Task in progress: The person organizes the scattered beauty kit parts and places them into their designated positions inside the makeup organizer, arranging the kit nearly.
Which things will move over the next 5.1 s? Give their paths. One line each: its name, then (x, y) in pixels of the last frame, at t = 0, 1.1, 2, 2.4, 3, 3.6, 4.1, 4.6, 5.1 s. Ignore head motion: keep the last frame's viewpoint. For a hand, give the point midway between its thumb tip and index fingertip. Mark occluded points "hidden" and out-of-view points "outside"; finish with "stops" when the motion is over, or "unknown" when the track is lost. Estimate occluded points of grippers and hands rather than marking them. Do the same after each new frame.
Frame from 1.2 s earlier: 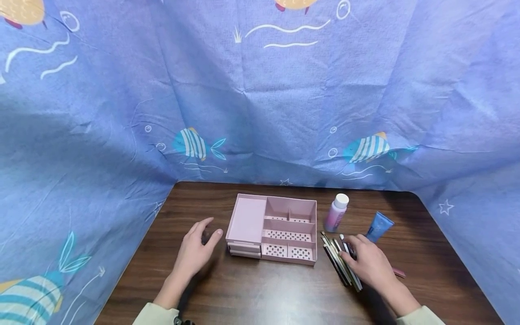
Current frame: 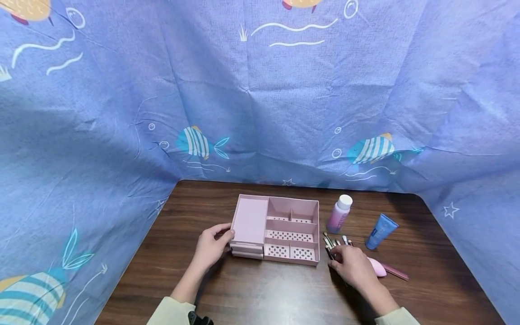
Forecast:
black makeup pencil: (335, 263) (334, 262) (333, 252) (327, 240) (309, 228) (286, 220) (269, 217) (263, 218) (259, 218)
right hand: (332, 261) (334, 261) (335, 244) (329, 234) (310, 222) (289, 213) (271, 211) (263, 211) (259, 211)

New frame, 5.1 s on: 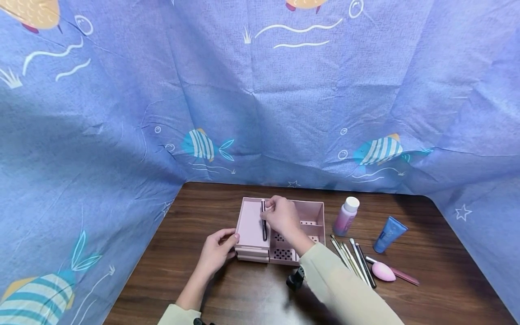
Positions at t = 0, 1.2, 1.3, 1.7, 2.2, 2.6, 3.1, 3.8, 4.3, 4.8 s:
right hand: (264, 213) (263, 219) (263, 219) (270, 221) (286, 222) (302, 224) (318, 229) (332, 239) (337, 248) (339, 253)

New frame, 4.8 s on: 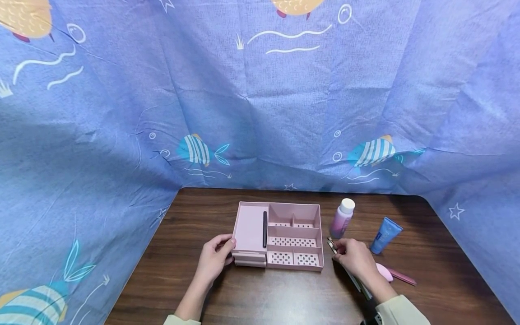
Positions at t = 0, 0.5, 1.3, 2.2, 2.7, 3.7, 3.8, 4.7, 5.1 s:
white makeup pencil: (341, 261) (341, 261) (340, 260) (340, 254) (330, 247) (292, 231) (288, 229) (263, 220) (259, 221)
right hand: (336, 255) (336, 255) (336, 255) (335, 244) (327, 233) (289, 218) (286, 216) (262, 207) (260, 210)

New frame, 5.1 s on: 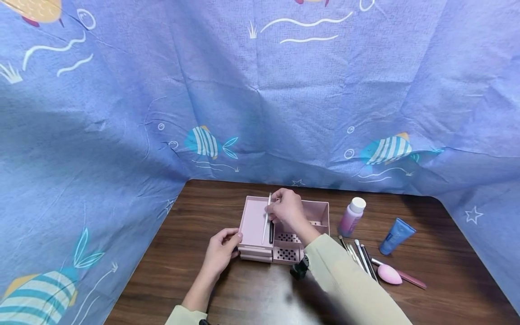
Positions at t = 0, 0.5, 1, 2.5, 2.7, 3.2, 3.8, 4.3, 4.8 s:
right hand: (268, 206) (268, 211) (267, 213) (303, 226) (315, 229) (339, 240) (350, 255) stops

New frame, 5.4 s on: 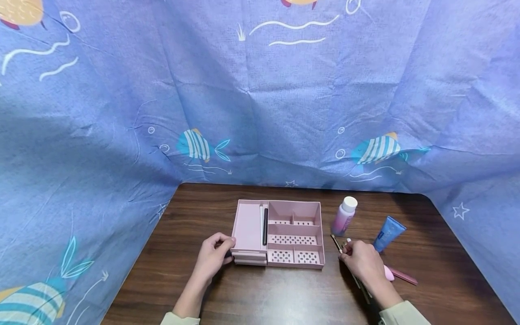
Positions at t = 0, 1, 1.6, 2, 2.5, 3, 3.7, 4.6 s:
slim pale-handled makeup brush: (346, 260) (347, 261) (344, 253) (341, 245) (324, 230) (295, 222) (267, 223) (256, 225)
right hand: (345, 258) (347, 257) (344, 249) (341, 239) (324, 224) (292, 217) (266, 217) (255, 220)

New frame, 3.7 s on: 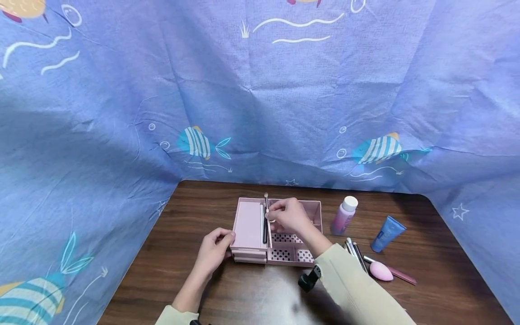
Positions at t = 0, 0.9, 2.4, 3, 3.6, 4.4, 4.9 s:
slim pale-handled makeup brush: (267, 221) (257, 223) stops
right hand: (266, 216) (256, 219) (262, 225) (278, 231) (306, 237) (339, 248) (347, 257)

